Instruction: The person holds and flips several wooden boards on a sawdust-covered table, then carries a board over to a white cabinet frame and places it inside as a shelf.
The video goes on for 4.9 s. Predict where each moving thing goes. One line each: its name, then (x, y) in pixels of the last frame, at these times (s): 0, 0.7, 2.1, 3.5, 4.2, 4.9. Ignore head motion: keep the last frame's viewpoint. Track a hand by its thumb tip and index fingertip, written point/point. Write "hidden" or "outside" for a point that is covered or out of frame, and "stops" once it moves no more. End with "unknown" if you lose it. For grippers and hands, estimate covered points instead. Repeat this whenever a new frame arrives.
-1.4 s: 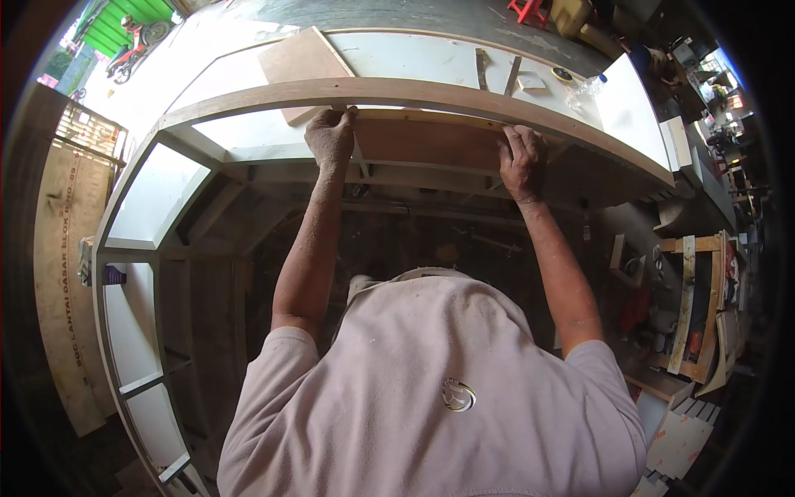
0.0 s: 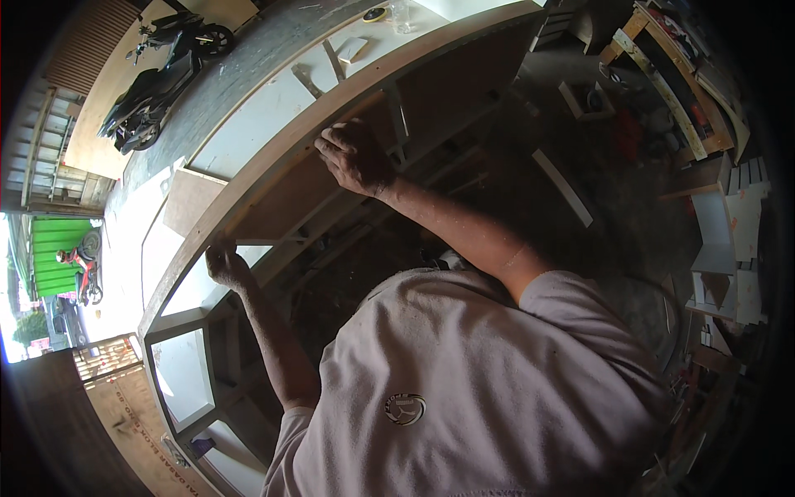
brown plywood panel with wooden edge strip: (298, 189) (285, 201) (279, 209) (278, 210) (289, 199) (299, 187)
left hand: (222, 234)/(225, 239) (227, 230)/(229, 251) (228, 233)/(227, 233) (231, 239)/(225, 237) (220, 238)/(224, 237) (250, 233)/(229, 235)

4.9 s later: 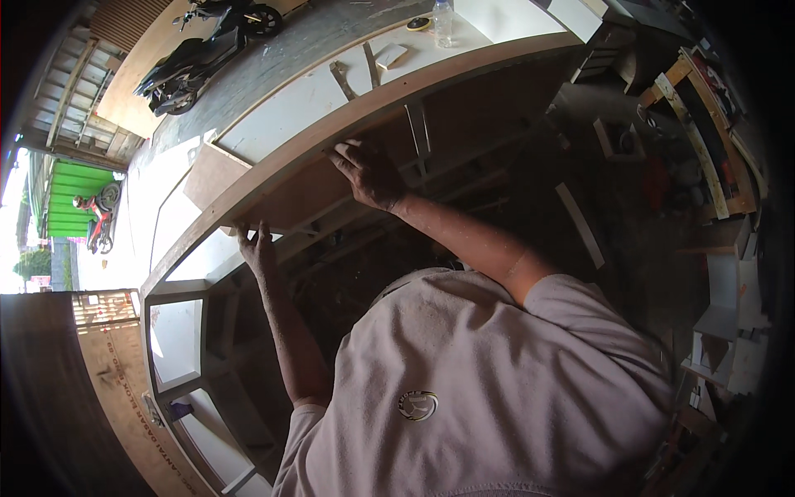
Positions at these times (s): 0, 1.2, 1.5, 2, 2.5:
left hand: (258, 224)/(239, 222) (366, 356)/(367, 357) (262, 260)/(262, 259) (220, 216)/(220, 225) (223, 218)/(228, 230)
right hand: (345, 172)/(326, 154) (350, 162)/(335, 148) (350, 160)/(341, 147) (347, 166)/(332, 148) (347, 165)/(332, 148)

